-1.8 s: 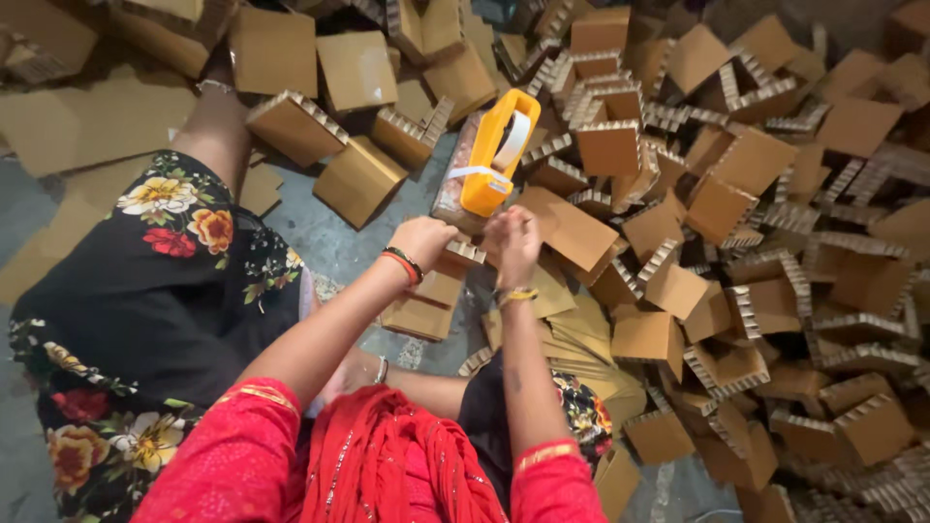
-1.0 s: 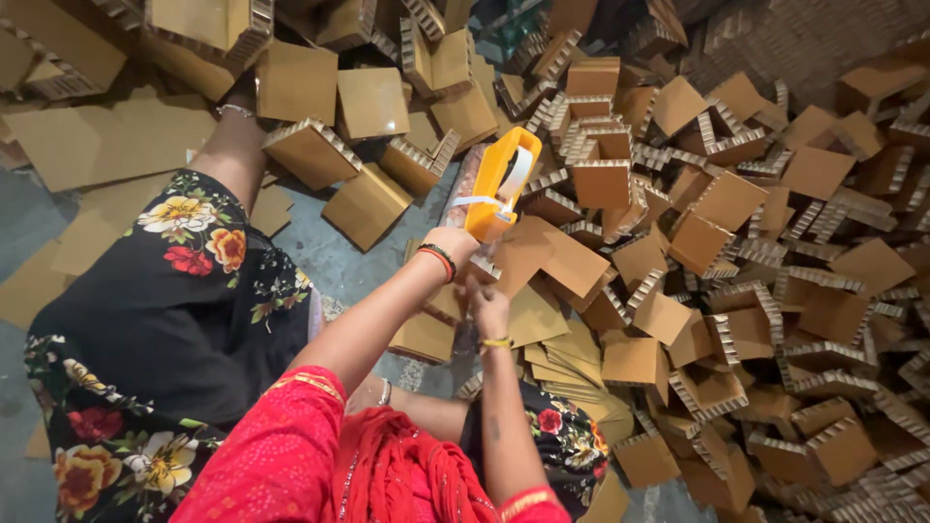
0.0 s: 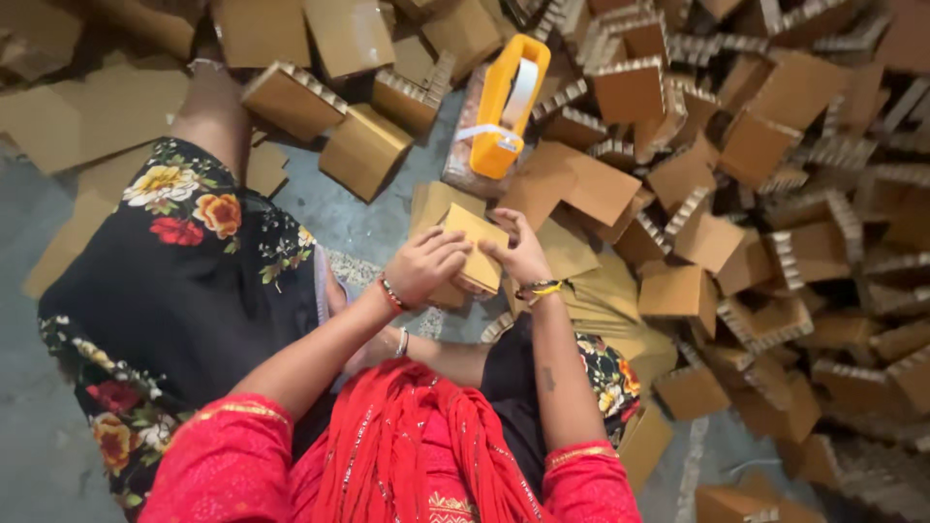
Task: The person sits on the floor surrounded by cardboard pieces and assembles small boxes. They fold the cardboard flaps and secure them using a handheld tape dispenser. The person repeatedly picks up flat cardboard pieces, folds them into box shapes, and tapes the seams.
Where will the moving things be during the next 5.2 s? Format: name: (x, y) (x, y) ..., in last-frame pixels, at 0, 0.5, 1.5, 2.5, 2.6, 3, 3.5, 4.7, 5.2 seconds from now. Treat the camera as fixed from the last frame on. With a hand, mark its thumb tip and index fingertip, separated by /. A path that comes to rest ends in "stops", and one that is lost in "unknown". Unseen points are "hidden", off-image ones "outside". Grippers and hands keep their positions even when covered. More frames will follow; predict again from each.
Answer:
honeycomb cardboard corner piece: (468, 253) (454, 235) (467, 219) (476, 216) (476, 220) (469, 260) hidden hidden hidden
honeycomb cardboard corner piece: (622, 218) (622, 218) (622, 218) (622, 218) (622, 218) (622, 218) (606, 225) (436, 250) (429, 262)
left hand: (458, 266)/(462, 253) (441, 259)/(419, 221) (458, 208)/(469, 194) (463, 207)/(465, 188) (459, 208)/(466, 192) (460, 283)/(469, 269) (260, 119)/(217, 89) (399, 265)/(391, 253) (389, 250)/(386, 239)
right hand: (487, 243)/(495, 220) (477, 238)/(486, 212) (499, 203)/(496, 230) (491, 172)/(490, 179) (490, 182)/(490, 187) (488, 241)/(491, 228) (624, 199)/(639, 192) (467, 275)/(459, 272) (468, 251)/(476, 226)

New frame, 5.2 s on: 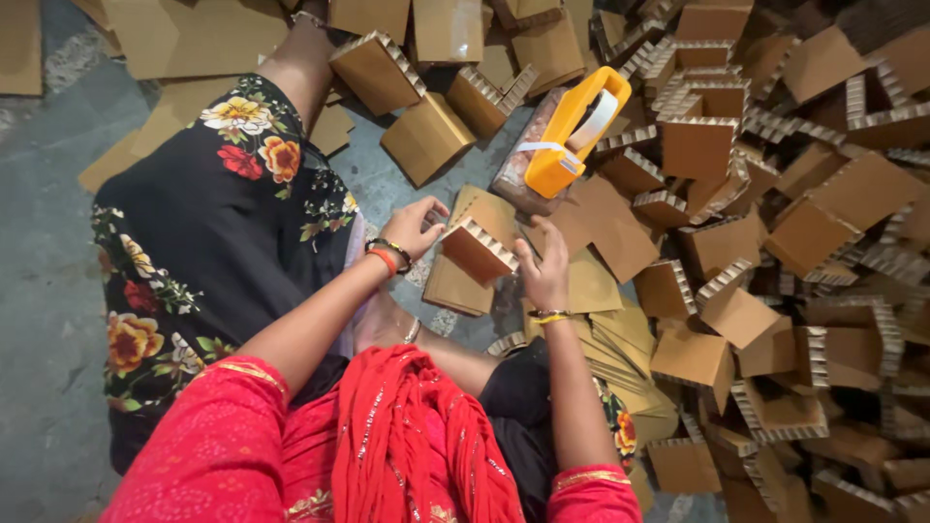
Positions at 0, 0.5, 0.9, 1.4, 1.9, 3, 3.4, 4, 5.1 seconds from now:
honeycomb cardboard corner piece: (478, 248) (495, 270) (483, 280) (478, 279) (484, 273) (488, 284) (489, 276) (502, 258) (518, 251)
flat tan cardboard sheet: (587, 285) (587, 285) (587, 285) (587, 285) (582, 280) (480, 298) (476, 293) (481, 269) (495, 267)
long creased tan cardboard sheet: (464, 273) (464, 273) (489, 231) hidden hidden hidden hidden hidden hidden
left hand: (441, 228)/(441, 216) (435, 239)/(441, 234) (481, 226)/(498, 196) (485, 273)/(492, 246) (470, 261)/(495, 241) (479, 271)/(504, 252) (495, 275)/(509, 252) (498, 241)/(492, 231) (517, 212)/(513, 207)
right hand: (519, 249)/(533, 226) (516, 269)/(523, 244) (510, 282)/(514, 256) (499, 284)/(517, 228) (606, 288)/(611, 279) (491, 287)/(513, 267) (494, 269)/(518, 257) (523, 262)/(536, 239) (528, 245)/(522, 268)

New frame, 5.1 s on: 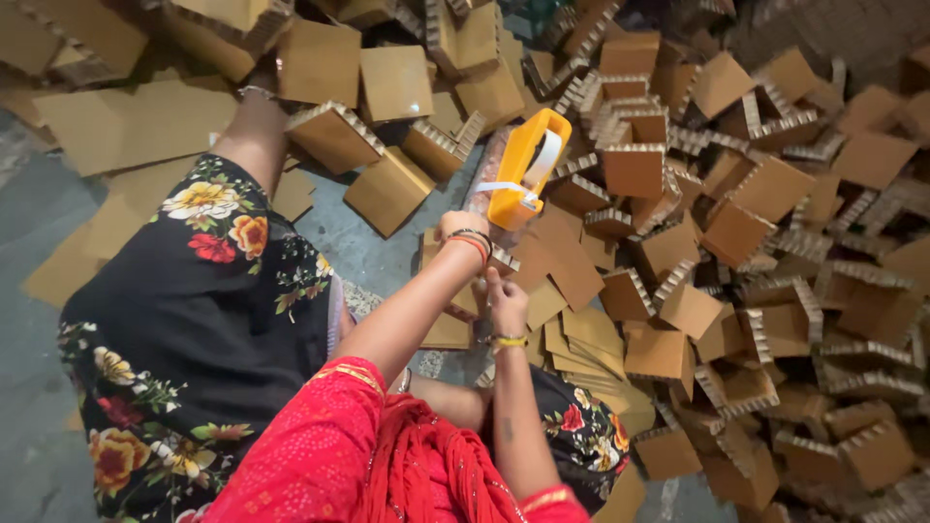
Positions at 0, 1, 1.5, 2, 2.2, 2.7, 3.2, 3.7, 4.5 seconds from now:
honeycomb cardboard corner piece: (482, 276) (484, 290) (465, 240) (472, 278) (476, 285) (477, 277) (474, 277) (475, 281) (481, 294)
flat tan cardboard sheet: (465, 298) (475, 270) (480, 254) (469, 300) (466, 306) (470, 298) (460, 298) (464, 303) hidden
left hand: (476, 241)/(471, 236) (479, 280)/(480, 276) (448, 255)/(438, 223) (458, 282)/(462, 241) (476, 276)/(473, 252) (464, 244)/(463, 248) (463, 251)/(462, 241) (464, 246)/(462, 244) (471, 303)/(482, 277)
right hand: (492, 270)/(490, 293) (501, 274)/(497, 267) (475, 280)/(490, 258) (484, 279)/(492, 258) (487, 283)/(493, 261) (545, 182)/(537, 195) (488, 267)/(483, 284) (510, 218)/(502, 220) (490, 302)/(499, 272)

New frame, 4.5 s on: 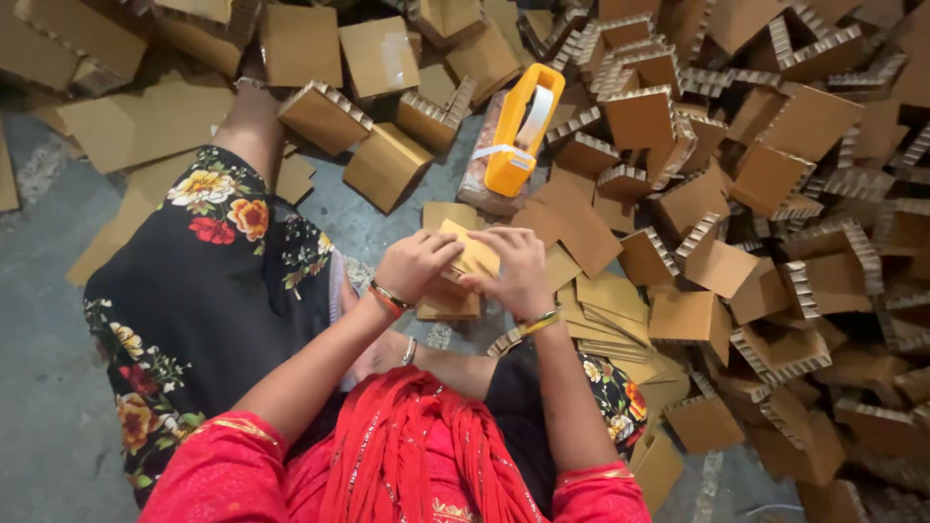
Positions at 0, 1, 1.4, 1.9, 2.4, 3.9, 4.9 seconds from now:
honeycomb cardboard corner piece: (462, 264) (409, 255) (460, 252) (464, 251) (463, 237) (467, 268) (66, 162)
honeycomb cardboard corner piece: (695, 206) (695, 206) (695, 206) (695, 206) (695, 206) (695, 206) (561, 176)
left hand: (453, 275)/(460, 246) (397, 227)/(411, 193) (443, 254)/(449, 208) (445, 241)/(449, 218) (453, 229)/(461, 208) (449, 278)/(461, 267) (389, 266)/(386, 256)
right hand: (472, 271)/(478, 239) (465, 256)/(477, 228) (470, 259)/(480, 238) (508, 208)/(505, 198) (505, 192)/(505, 213) (497, 240)/(502, 231) (549, 219)/(559, 209)

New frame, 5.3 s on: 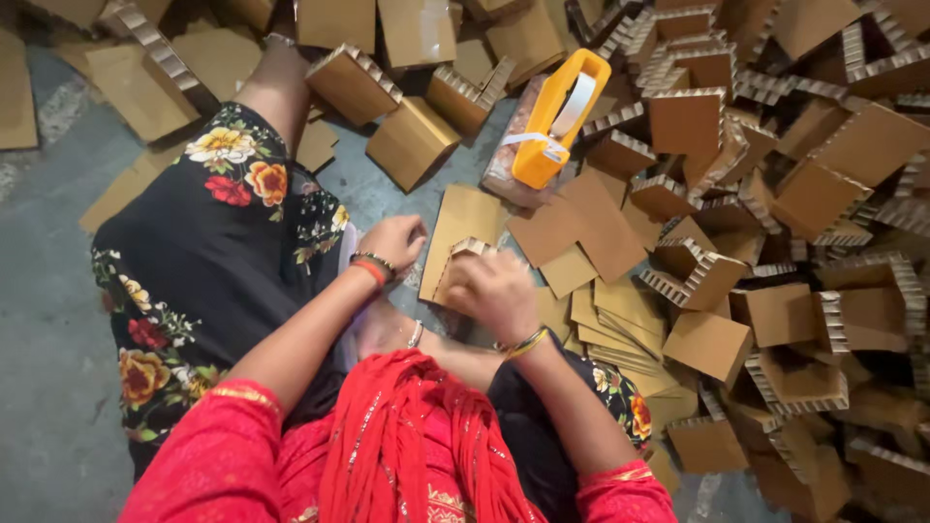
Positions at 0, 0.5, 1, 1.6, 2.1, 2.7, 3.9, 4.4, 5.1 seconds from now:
honeycomb cardboard corner piece: (468, 270) (454, 276) (447, 263) (461, 265) (456, 266) (472, 263) (469, 257) stops
flat L-shaped brown cardboard sheet: (581, 222) (581, 222) (581, 222) (581, 222) (588, 184) (575, 200) (575, 200) (603, 195) (642, 128)
flat tan cardboard sheet: (568, 270) (568, 270) (568, 270) (557, 262) (707, 248) (467, 292) (449, 277) (462, 271) (464, 276)
left hand: (423, 240)/(420, 232) (454, 205)/(456, 185) (455, 257)/(457, 223) (459, 256)/(470, 231) (453, 257)/(466, 231) (459, 251)/(471, 231) (457, 261)/(469, 225) (455, 246)/(469, 224) (462, 249)/(472, 225)
right hand: (452, 296)/(456, 267) (467, 261)/(469, 240) (447, 253)/(465, 201) (560, 268)/(569, 256) (706, 279)/(737, 270) (482, 288)/(501, 259) (468, 260)/(501, 253) (583, 228)/(616, 210) (720, 172)/(706, 176)

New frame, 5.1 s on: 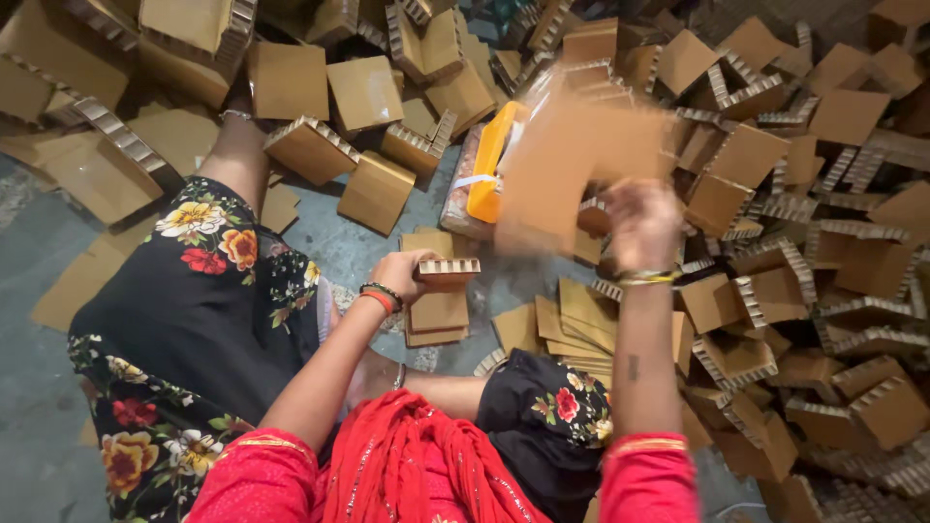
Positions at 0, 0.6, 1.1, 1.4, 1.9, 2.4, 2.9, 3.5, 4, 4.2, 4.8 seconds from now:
honeycomb cardboard corner piece: (442, 288) (446, 294) (455, 274) (458, 273) (468, 267) (467, 266) (458, 303) (452, 263) (451, 280) (451, 277) (467, 263)
flat tan cardboard sheet: (437, 308) (437, 314) (441, 296) (450, 294) (452, 290) (459, 288) hidden hidden hidden hidden hidden
left hand: (431, 285)/(437, 260) (441, 290)/(443, 267) (444, 243)/(446, 242) (445, 241)/(448, 244) (455, 234)/(457, 239) (461, 236)/(462, 241) (446, 302)/(459, 286) (428, 272)/(391, 230) (467, 267)/(446, 254) (451, 252)/(447, 250) (456, 233)/(458, 237)
right hand: (644, 186)/(633, 191) (449, 295)/(467, 260) (460, 264)/(473, 245) (516, 178)/(515, 185) (474, 263)/(476, 287) (492, 219)/(494, 222) (481, 283)/(479, 269) (476, 259)/(483, 237) (462, 275)/(474, 251) (481, 238)/(489, 234) (477, 261)/(476, 279)

